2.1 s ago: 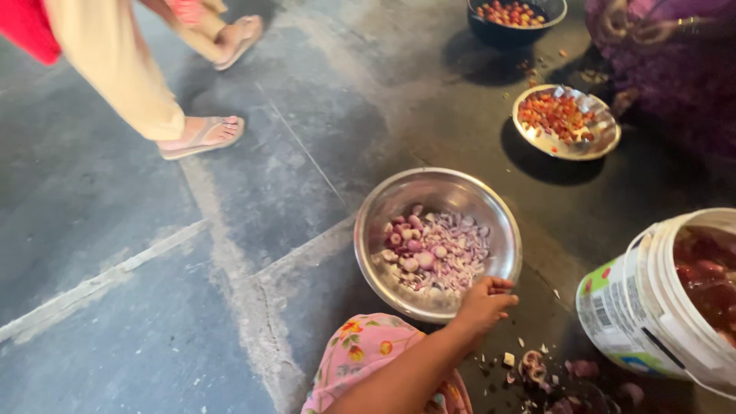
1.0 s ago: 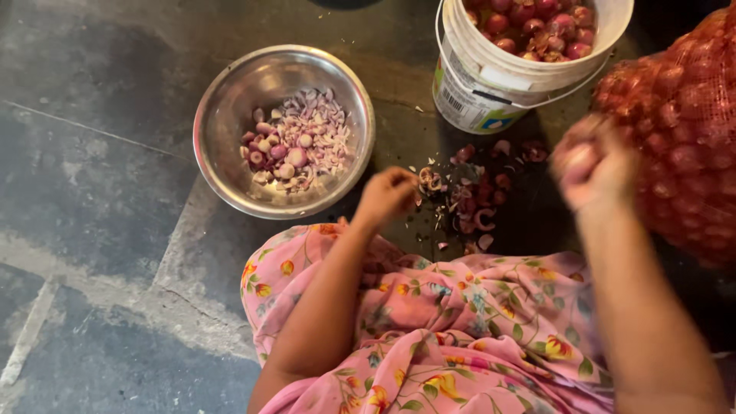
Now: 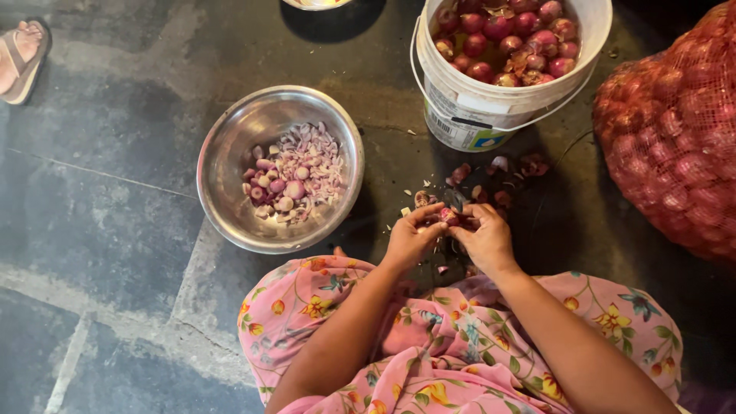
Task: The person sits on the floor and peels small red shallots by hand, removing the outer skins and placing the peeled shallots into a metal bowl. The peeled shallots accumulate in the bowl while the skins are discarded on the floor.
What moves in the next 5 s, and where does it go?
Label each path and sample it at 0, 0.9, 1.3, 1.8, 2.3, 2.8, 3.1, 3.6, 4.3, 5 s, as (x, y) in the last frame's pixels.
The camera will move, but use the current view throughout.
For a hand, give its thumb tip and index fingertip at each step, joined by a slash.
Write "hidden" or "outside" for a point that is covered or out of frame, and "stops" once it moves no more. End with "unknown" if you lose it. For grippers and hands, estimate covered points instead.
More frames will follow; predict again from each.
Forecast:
small red shallot: (447, 216) (438, 214) (434, 212) (436, 207) (438, 217) (431, 223) (435, 210) (444, 217) (440, 212) (431, 211)
left hand: (444, 226)/(444, 206) (436, 226)/(433, 202) (430, 225)/(429, 203) (432, 221)/(433, 201) (440, 227)/(444, 203) (429, 219)/(429, 209) (434, 222)/(428, 206) (445, 225)/(437, 215) (442, 226)/(434, 203) (432, 217)/(431, 206)
right hand: (450, 228)/(458, 211) (448, 223)/(448, 207) (445, 223)/(439, 211) (438, 216)/(442, 201) (448, 228)/(455, 226) (442, 235)/(452, 240) (466, 230)/(470, 208) (452, 222)/(448, 214) (453, 216)/(447, 210) (441, 212)/(439, 207)

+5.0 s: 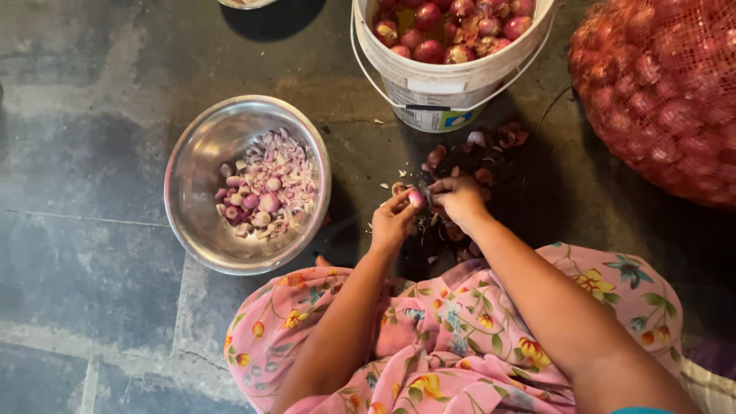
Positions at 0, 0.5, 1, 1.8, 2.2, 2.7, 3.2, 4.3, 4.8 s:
small red shallot: (415, 199) (415, 210) (426, 228) (437, 229) (440, 245) (273, 201) stops
larger pale pink shallot: hidden (409, 231) (416, 252) hidden hidden hidden (423, 227) (424, 212) (435, 189)
left hand: (418, 204)/(416, 192) (413, 208)/(412, 201) (416, 226)/(430, 212) (446, 236)/(449, 214) (447, 256)/(443, 239) (296, 195)/(266, 193) (414, 199)/(419, 201) (430, 231)/(421, 195) (457, 174)/(452, 148)
right hand: (428, 196)/(424, 192) (422, 220)/(427, 209) (442, 232)/(446, 225) (462, 219)/(466, 213) (473, 213)/(476, 209) (493, 177)/(486, 170) (425, 242)/(417, 220) (443, 222)/(438, 197) unknown

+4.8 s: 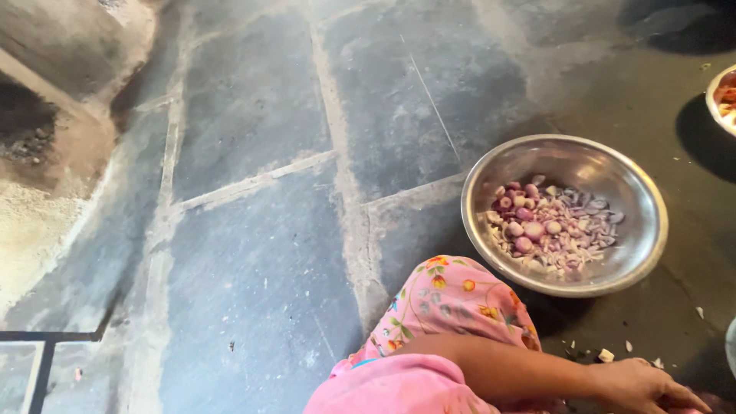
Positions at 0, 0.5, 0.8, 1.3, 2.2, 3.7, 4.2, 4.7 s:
larger pale pink shallot: (650, 407) (671, 409) (644, 397) (625, 386) (628, 398) (594, 366) outside outside
left hand: outside outside/(698, 407) (644, 410)/(663, 397) (622, 400)/(642, 381) (622, 403)/(629, 381) (613, 373)/(614, 366) outside outside

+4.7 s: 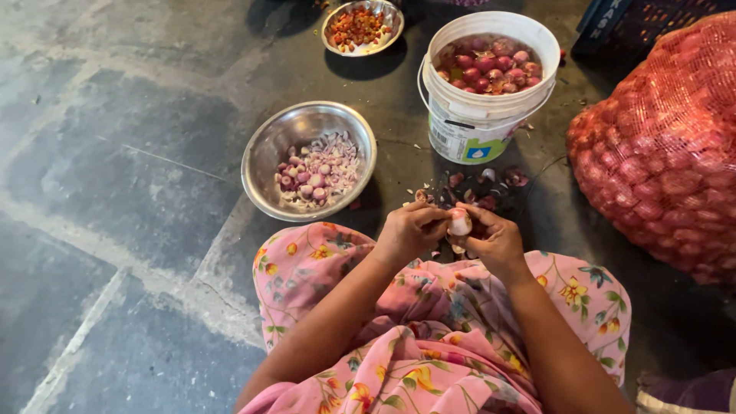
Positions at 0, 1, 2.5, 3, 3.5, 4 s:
larger pale pink shallot: (459, 222) (459, 228) (499, 221) (503, 219) (489, 243) (479, 252)
left hand: (448, 223)/(448, 215) (443, 220)/(441, 220) (488, 207)/(492, 193) unknown
right hand: (456, 237)/(458, 206) (460, 247)/(455, 214) (512, 210)/(501, 207) (491, 216)/(490, 208) (490, 237)/(487, 230) (476, 253)/(474, 242)

